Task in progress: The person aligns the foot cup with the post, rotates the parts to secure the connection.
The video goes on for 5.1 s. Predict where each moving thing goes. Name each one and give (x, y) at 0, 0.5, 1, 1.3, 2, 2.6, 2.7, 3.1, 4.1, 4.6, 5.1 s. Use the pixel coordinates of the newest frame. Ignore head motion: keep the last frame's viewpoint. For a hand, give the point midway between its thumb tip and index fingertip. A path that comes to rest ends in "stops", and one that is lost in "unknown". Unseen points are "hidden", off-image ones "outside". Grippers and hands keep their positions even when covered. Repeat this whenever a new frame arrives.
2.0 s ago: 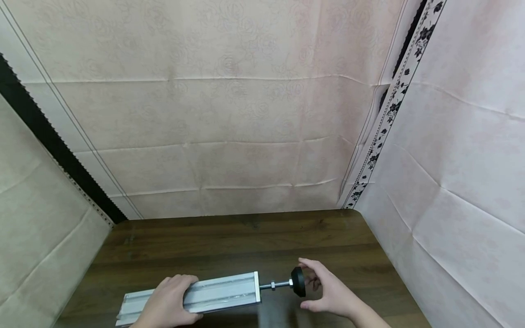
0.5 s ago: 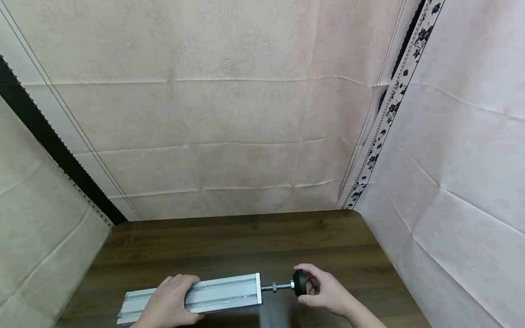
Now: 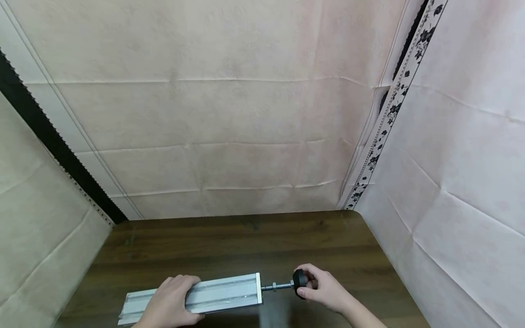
right hand: (294, 282) (297, 277) (303, 289) (302, 289) (298, 284) (296, 278) (296, 277) (297, 276) (298, 282) stops

